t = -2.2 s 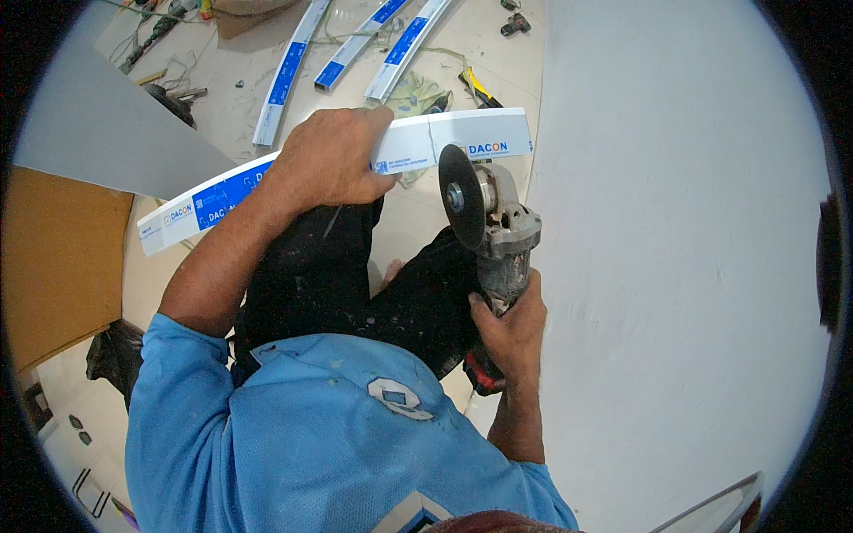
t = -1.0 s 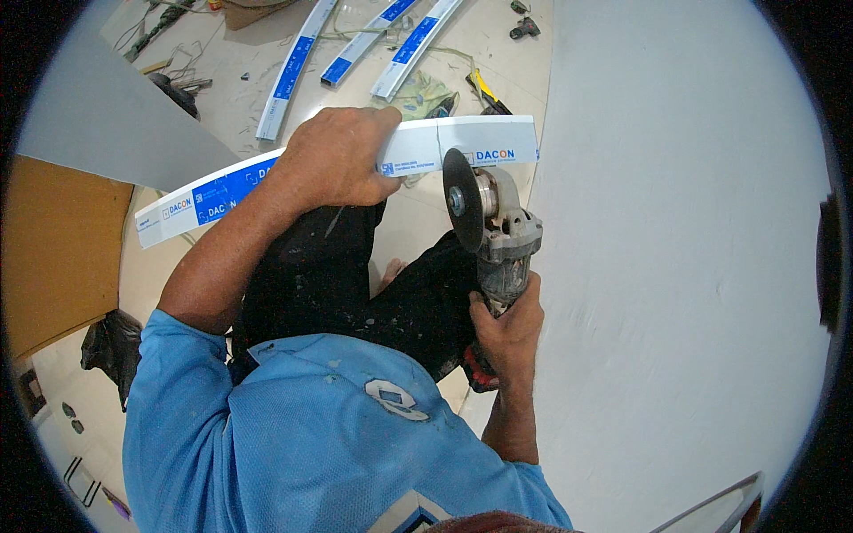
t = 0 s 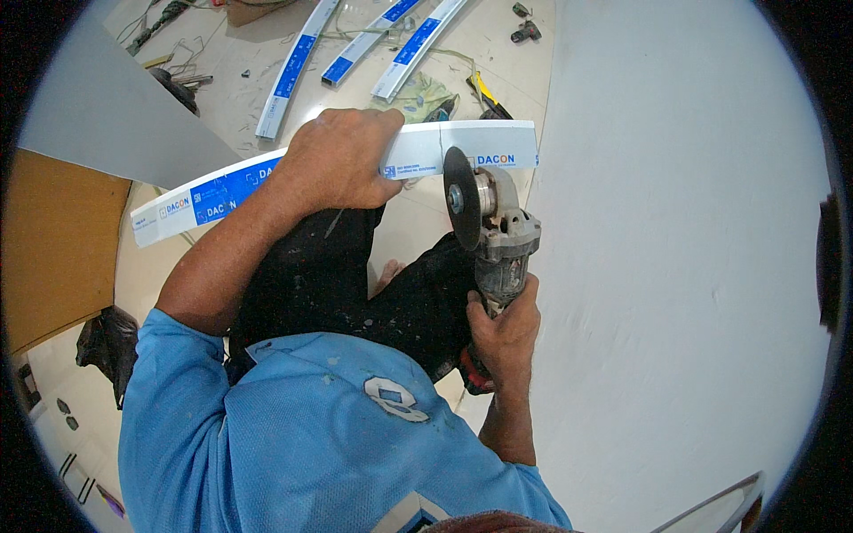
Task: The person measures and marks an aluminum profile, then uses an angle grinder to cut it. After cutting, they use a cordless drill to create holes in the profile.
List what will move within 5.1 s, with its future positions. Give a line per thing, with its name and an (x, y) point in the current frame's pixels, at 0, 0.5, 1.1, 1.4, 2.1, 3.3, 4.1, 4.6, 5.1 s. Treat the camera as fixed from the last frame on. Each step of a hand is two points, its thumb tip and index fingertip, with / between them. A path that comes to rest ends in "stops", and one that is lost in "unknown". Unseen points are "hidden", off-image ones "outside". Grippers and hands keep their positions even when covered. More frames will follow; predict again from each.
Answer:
white aluminum profile with blue label: (268, 165) (268, 165) (271, 164) (272, 165) (276, 167) (280, 168) (279, 169) (280, 173) (272, 186)
cordless angle grinder: (500, 251) (499, 246) (497, 240) (496, 238) (496, 231) (496, 221) (498, 211) (508, 218) (517, 259)
left hand: (390, 177)/(380, 136) (388, 177)/(380, 136) (389, 173)/(381, 135) (387, 176)/(381, 135) (387, 180)/(382, 137) (389, 179)/(385, 138) (390, 183)/(385, 139) (394, 188)/(391, 142) (383, 189)/(379, 159)
right hand: (473, 295)/(510, 278) (473, 292)/(511, 275) (471, 286)/(508, 269) (471, 286)/(505, 269) (470, 279)/(506, 264) (467, 271)/(507, 254) (470, 262)/(505, 247) (476, 270)/(511, 248) (482, 303)/(514, 282)

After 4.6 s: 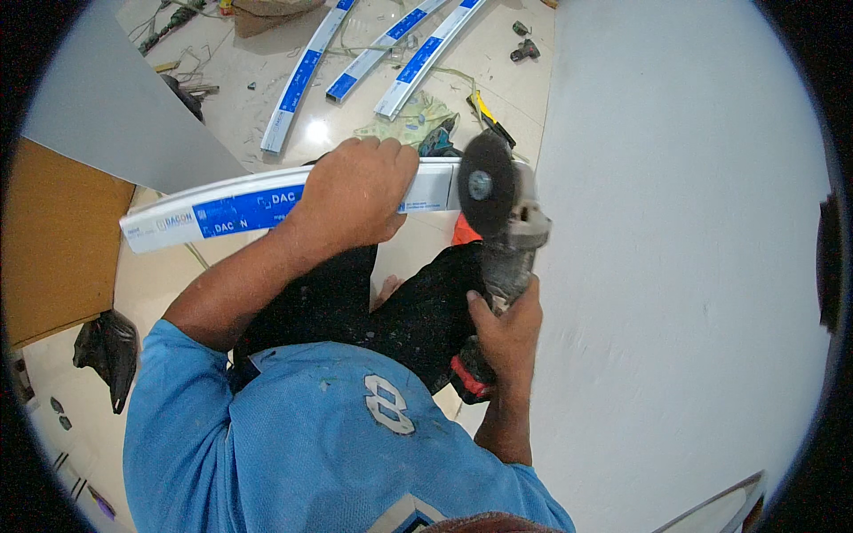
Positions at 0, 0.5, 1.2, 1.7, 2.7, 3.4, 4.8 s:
white aluminum profile with blue label: (284, 192) (276, 205) (279, 211) (281, 209) (280, 212) stops
cordless angle grinder: (509, 244) (517, 284) (498, 281) (495, 281) (491, 281) (487, 279) (487, 274)
left hand: (397, 211)/(395, 165) (386, 212)/(383, 183) (391, 212)/(388, 187) (392, 212)/(387, 187) (391, 214)/(387, 192) stops
right hand: (476, 294)/(511, 273) (481, 327)/(513, 306) (467, 324)/(502, 304) (464, 323)/(499, 305) (460, 322)/(496, 305) stops

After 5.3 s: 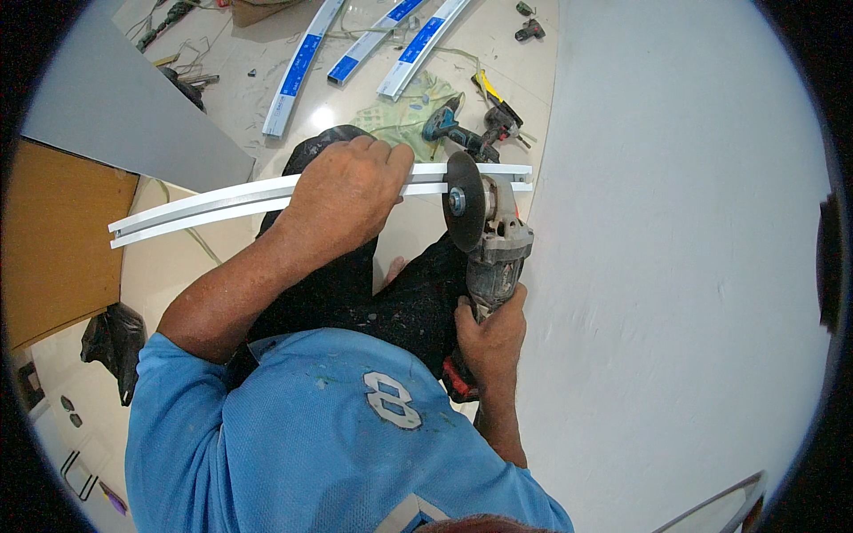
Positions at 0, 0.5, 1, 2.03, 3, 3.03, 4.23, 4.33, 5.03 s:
cordless angle grinder: (493, 255) (491, 256) (491, 256) (490, 255) (507, 287) (507, 287) (489, 288) stops
left hand: (389, 199)/(388, 167) (391, 187)/(386, 169) (390, 184)/(388, 170) (388, 183)/(389, 173) (385, 212)/(387, 162) (384, 216)/(386, 166) (392, 217)/(388, 163) stops
right hand: (463, 301)/(501, 284) (462, 303)/(501, 285) (462, 303)/(501, 285) (462, 302)/(499, 284) (472, 329)/(508, 305) (471, 330)/(507, 305) (461, 325)/(493, 304) stops

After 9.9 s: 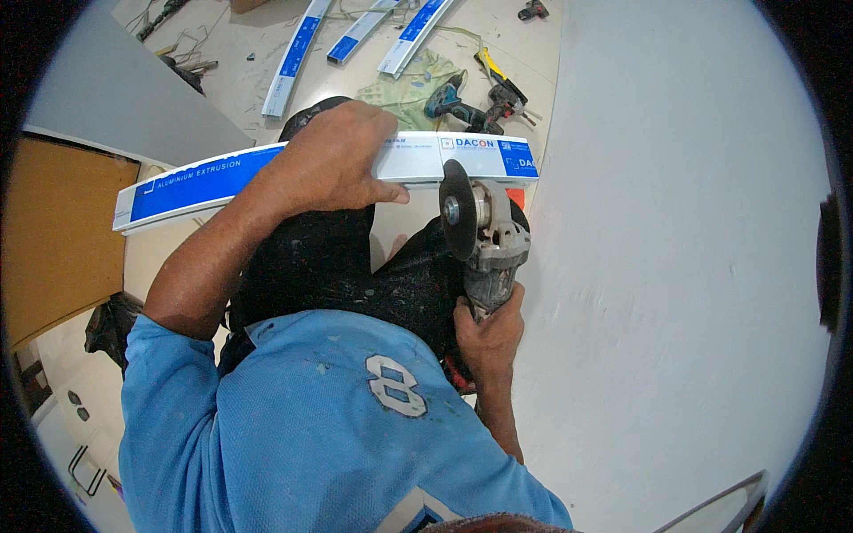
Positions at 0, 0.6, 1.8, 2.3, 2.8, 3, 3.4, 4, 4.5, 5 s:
white aluminum profile with blue label: (261, 163) (263, 165) (266, 169) (267, 169) (270, 171) (271, 171) (270, 173) (273, 176) stops
cordless angle grinder: (490, 263) (491, 261) (488, 260) (489, 257) (489, 255) (488, 254) (490, 249) (492, 245) (494, 238) (492, 237)
right hand: (461, 303)/(496, 285) (462, 301)/(498, 284) (459, 302)/(495, 285) (461, 301)/(496, 285) (461, 297)/(497, 281) (460, 297)/(497, 279) (460, 293)/(499, 277) (463, 292)/(501, 276) (464, 285)/(504, 270) (462, 283)/(502, 270)

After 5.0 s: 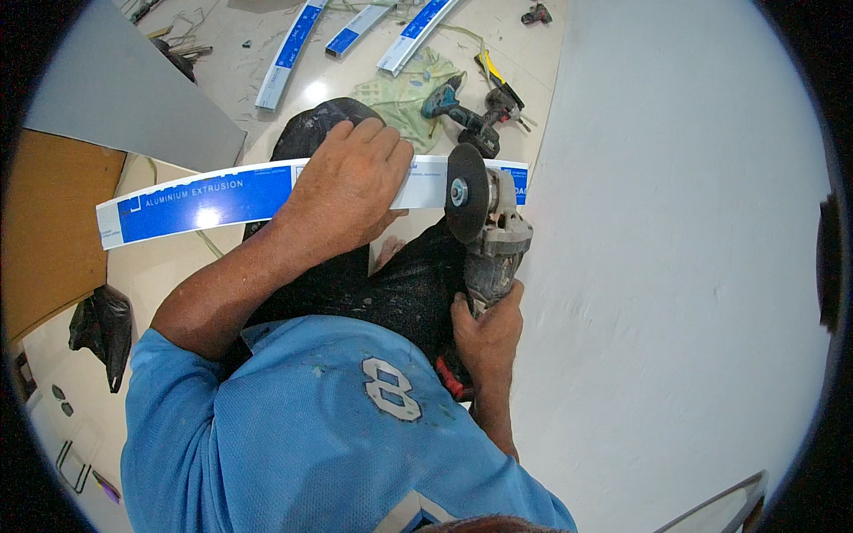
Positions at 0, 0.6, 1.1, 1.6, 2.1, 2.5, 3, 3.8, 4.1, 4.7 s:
white aluminum profile with blue label: (277, 187) (280, 193) (267, 204) (266, 188) stops
cordless angle grinder: (490, 251) (524, 243) (530, 279) (495, 275) (490, 269) (490, 269) (489, 270) (489, 267) stops
left hand: (390, 211)/(397, 161) (382, 209)/(394, 172) (392, 204)/(406, 160) (379, 182)/(384, 158) (378, 174)/(382, 157) stops
right hand: (459, 296)/(498, 283) (475, 279)/(514, 261) (484, 318)/(519, 291) (457, 316)/(492, 294) (453, 311)/(491, 286) stops

